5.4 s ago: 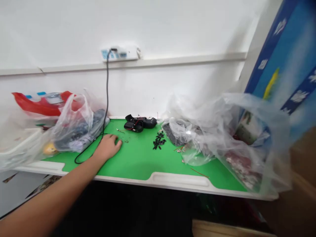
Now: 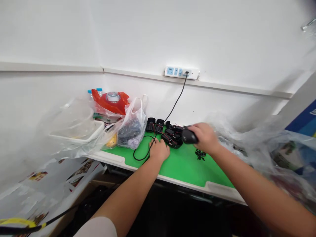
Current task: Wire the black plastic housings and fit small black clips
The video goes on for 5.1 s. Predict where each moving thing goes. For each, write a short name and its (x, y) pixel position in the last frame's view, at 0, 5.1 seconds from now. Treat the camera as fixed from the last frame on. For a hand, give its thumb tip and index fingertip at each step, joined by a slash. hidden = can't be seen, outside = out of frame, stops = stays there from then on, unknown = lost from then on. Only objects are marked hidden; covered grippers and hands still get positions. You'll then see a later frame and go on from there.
left hand: (167, 146)/(162, 143) (176, 150)/(178, 140)

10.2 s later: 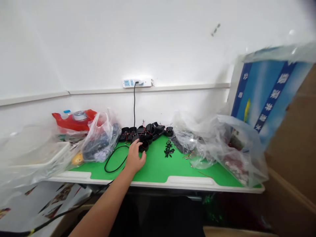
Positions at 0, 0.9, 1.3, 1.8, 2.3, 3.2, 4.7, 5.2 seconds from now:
black plastic housing with red wire: hidden (156, 157) (141, 150) (131, 145) (136, 147) (147, 130) (148, 136) (149, 140)
black plastic housing with red wire: hidden (153, 159) (152, 156) (164, 162) (145, 153) (136, 144) stops
left hand: (144, 152)/(144, 143) (158, 175)/(160, 146) (137, 151)/(139, 152) (123, 150)/(125, 158) (126, 149)/(127, 157) (150, 130)/(151, 129) (150, 134)/(152, 134) (152, 136)/(151, 134)

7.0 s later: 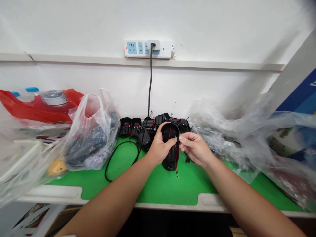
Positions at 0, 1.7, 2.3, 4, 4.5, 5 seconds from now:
black plastic housing with red wire: (170, 142) (170, 143) (171, 144) outside hidden hidden
black plastic housing with red wire: (169, 167) (169, 167) hidden (167, 149) (180, 139) (188, 132)
left hand: (177, 139)/(169, 125) (177, 139)/(170, 126) (176, 142)/(171, 128) outside/(219, 231) unknown
right hand: (180, 138)/(179, 139) (176, 139)/(179, 148) (178, 148)/(174, 151) (180, 152)/(165, 145) (183, 139)/(178, 130) (192, 129)/(192, 131)

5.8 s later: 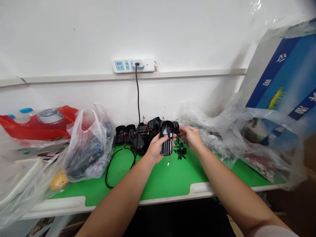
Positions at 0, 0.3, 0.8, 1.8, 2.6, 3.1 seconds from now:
left hand: (168, 136)/(171, 133) (167, 134)/(170, 131) (167, 136)/(168, 133) (168, 139)/(163, 134) stops
right hand: (180, 130)/(178, 130) (176, 142)/(176, 145) (173, 143)/(173, 143) (172, 136)/(172, 134) (174, 140)/(172, 136) (173, 139)/(172, 136)

